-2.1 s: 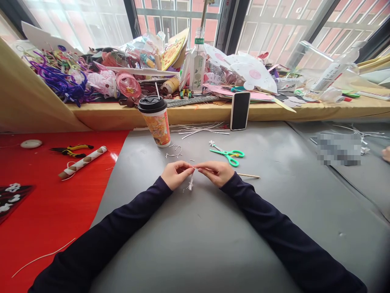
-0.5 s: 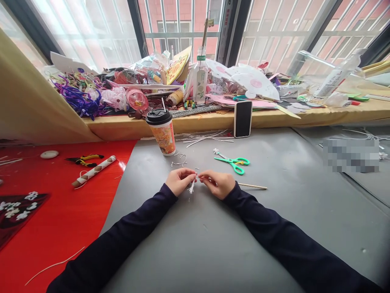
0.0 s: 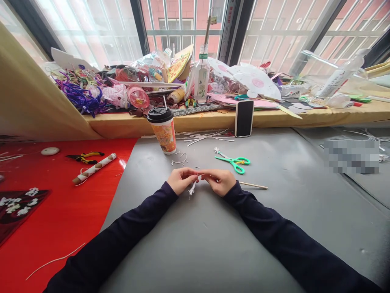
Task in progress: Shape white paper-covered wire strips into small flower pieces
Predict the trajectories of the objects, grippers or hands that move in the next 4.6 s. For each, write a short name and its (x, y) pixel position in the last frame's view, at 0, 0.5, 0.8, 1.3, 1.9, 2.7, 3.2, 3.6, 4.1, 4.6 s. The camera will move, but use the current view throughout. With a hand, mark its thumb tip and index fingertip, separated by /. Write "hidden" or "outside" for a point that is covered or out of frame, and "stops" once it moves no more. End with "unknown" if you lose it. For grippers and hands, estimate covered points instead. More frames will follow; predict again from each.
thin wooden stick: (241, 183) (242, 183) (242, 183) (243, 177) (245, 180) (243, 177) (245, 173) (253, 186) (246, 184) (248, 183)

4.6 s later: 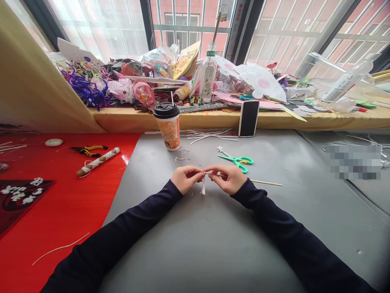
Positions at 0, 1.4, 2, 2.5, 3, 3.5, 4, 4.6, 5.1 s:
thin wooden stick: (253, 181) (257, 172) (254, 180) (254, 173) (248, 183) (256, 186) (253, 181) (253, 180) (253, 174)

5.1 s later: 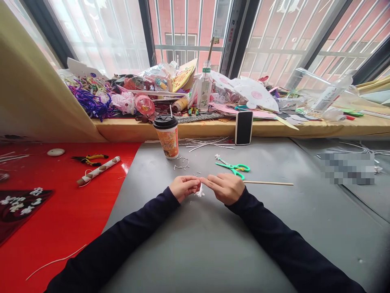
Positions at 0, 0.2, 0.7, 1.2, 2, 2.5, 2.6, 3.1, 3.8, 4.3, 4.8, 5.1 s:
white wire flower piece: (200, 190) (200, 191) (203, 199) (200, 199) (203, 198) (203, 193) (201, 194) (202, 192) (200, 194) stops
thin wooden stick: (249, 181) (246, 182) (245, 171) (243, 172) (246, 173) (246, 177) (246, 179) (245, 189) (242, 189) stops
left hand: (201, 181)/(203, 182) (201, 179)/(202, 184) (203, 186)/(205, 191) (202, 189)/(202, 193) (202, 188)/(201, 191) (200, 183)/(201, 187) stops

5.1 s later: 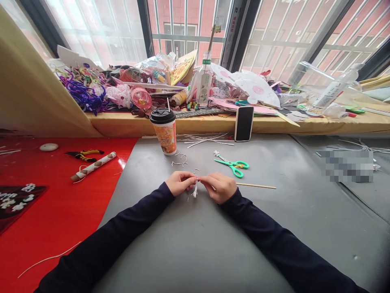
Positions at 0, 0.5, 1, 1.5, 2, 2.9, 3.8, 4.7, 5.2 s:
thin wooden stick: (240, 184) (239, 183) (240, 181) (242, 182) (241, 182) (241, 176) (239, 180) stops

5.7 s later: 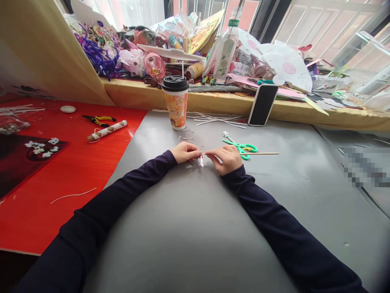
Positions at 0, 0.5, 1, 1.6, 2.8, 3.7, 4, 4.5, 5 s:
white wire flower piece: (201, 161) (201, 163) (201, 163) (200, 163) (202, 159) (205, 152) (205, 152) (200, 156) (200, 160)
thin wooden stick: (243, 154) (243, 152) (243, 153) (243, 153) (244, 155) (243, 153) (243, 153) (247, 166) (245, 165)

